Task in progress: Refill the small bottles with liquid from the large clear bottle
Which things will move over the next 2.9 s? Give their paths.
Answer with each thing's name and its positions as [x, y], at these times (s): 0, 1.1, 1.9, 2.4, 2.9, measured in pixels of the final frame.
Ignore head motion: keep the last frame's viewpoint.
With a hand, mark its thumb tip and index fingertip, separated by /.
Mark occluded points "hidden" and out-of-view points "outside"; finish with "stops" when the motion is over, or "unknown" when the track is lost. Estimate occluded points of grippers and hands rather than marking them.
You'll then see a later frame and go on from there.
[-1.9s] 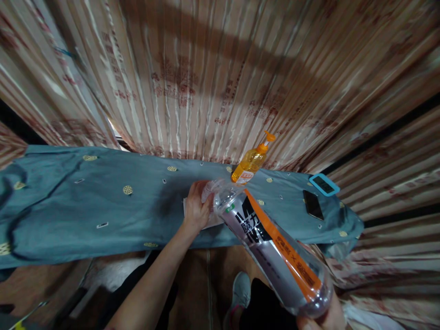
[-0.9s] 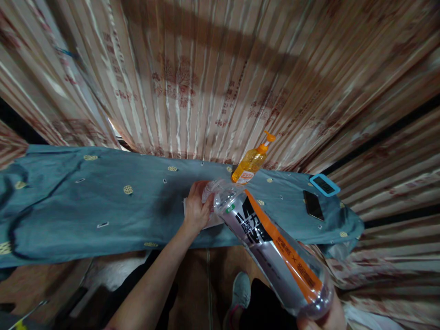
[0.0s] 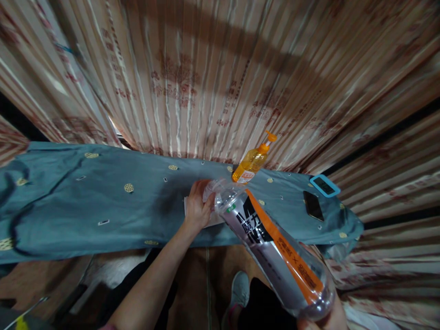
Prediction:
right hand: [298, 304]/[302, 249] [295, 313]/[304, 252] stops

